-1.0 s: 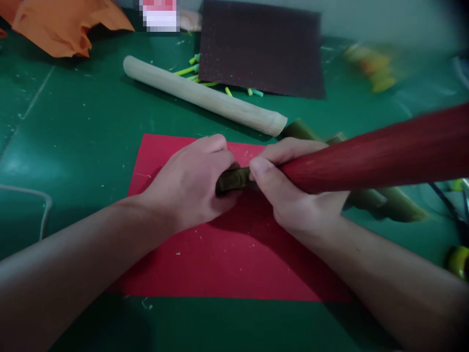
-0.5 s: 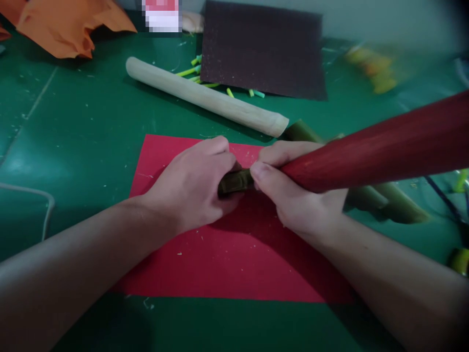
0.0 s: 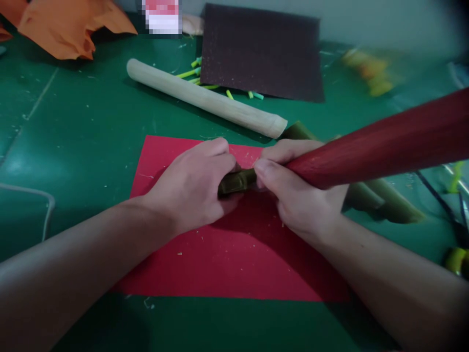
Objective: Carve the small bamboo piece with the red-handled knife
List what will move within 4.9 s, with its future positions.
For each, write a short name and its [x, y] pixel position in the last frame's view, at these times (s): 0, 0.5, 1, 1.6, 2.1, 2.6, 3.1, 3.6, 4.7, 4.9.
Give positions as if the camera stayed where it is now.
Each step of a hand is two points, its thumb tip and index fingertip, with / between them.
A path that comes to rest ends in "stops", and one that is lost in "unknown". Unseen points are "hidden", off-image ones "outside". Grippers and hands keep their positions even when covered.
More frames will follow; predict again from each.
red-handled carving knife: [363, 154] [388, 144] [369, 146] [370, 133] [412, 146] [398, 145] [395, 151] [395, 143] [375, 142] [369, 149]
left hand: [231, 188]/[225, 187] [235, 186]/[225, 185] [234, 186]/[224, 179] [237, 182]/[230, 178] [240, 184]/[237, 179] [239, 185]/[240, 175] [236, 185]/[233, 175] [236, 186]/[236, 170] [236, 183]/[231, 178] [235, 181]/[229, 180]
right hand: [250, 160]/[265, 186] [256, 150]/[269, 174] [257, 148]/[268, 167] [264, 142]/[274, 162] [279, 147]/[275, 166] [274, 145]/[271, 163] [270, 141]/[268, 159] [277, 137]/[280, 158] [268, 152]/[274, 174] [262, 156]/[273, 180]

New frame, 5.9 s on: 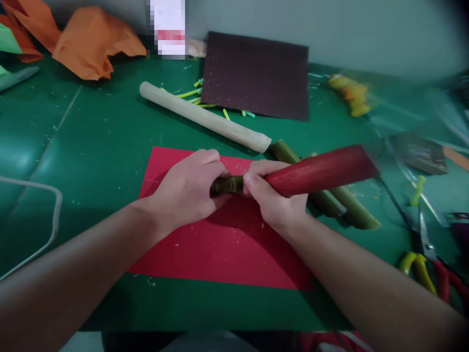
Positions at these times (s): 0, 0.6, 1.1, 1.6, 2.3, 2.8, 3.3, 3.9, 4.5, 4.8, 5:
red-handled carving knife: [314, 173] [315, 173] [316, 173] [319, 173] [319, 173] [314, 176] [317, 173] [318, 173] [320, 171] [320, 171] [324, 171]

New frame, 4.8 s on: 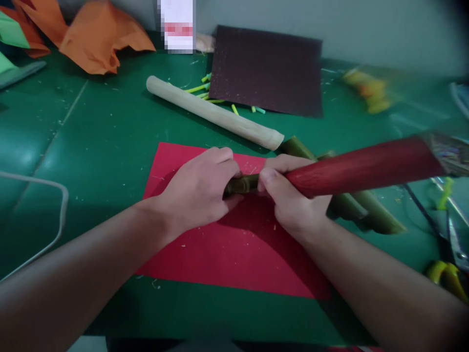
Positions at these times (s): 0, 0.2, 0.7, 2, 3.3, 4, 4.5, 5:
right hand: [259, 169]/[264, 193] [263, 167]/[265, 193] [257, 167]/[262, 187] [258, 169]/[265, 196] [262, 159]/[267, 179] [261, 159]/[267, 181] [262, 161]/[267, 184] [260, 164]/[265, 189]

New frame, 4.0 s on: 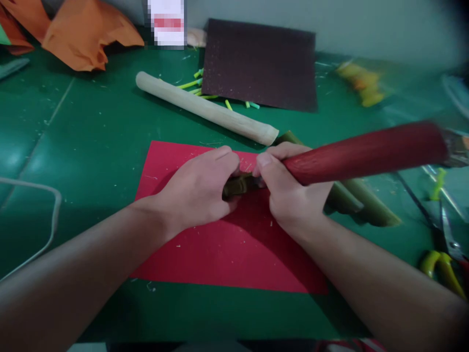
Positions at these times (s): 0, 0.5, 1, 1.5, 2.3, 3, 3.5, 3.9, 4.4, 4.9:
red-handled carving knife: [352, 156] [352, 158] [351, 158] [350, 158] [341, 160] [346, 162] [345, 163] [347, 162] stops
right hand: [255, 155]/[261, 177] [256, 157]/[261, 181] [254, 160]/[260, 185] [255, 161]/[260, 186] [252, 162]/[260, 188] [257, 157]/[258, 178] stops

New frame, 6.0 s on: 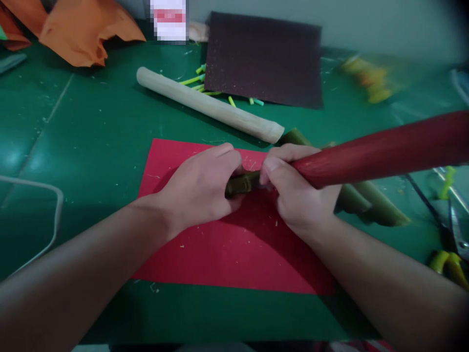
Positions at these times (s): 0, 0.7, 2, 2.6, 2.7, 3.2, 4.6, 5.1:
red-handled carving knife: [368, 156] [364, 156] [363, 154] [364, 149] [367, 154] [360, 161] [368, 163] [351, 167]
right hand: [260, 161]/[265, 184] [263, 156]/[265, 174] [260, 155]/[267, 180] [260, 157]/[268, 184] [265, 158]/[270, 186] [261, 158]/[269, 183] [270, 159]/[276, 184] [263, 167]/[274, 192]

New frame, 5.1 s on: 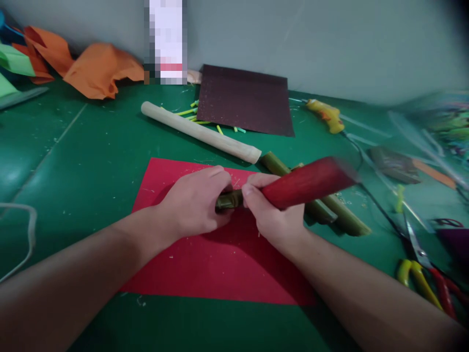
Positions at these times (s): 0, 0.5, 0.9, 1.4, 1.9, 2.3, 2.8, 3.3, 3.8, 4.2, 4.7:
right hand: [242, 183]/[252, 204] [243, 182]/[251, 204] [244, 182]/[251, 204] [243, 184]/[251, 205] [245, 181]/[252, 202] [244, 184]/[254, 205] [246, 175]/[251, 194] [239, 186]/[253, 207] [243, 177]/[250, 194] [243, 183]/[251, 206] [247, 174]/[250, 193]

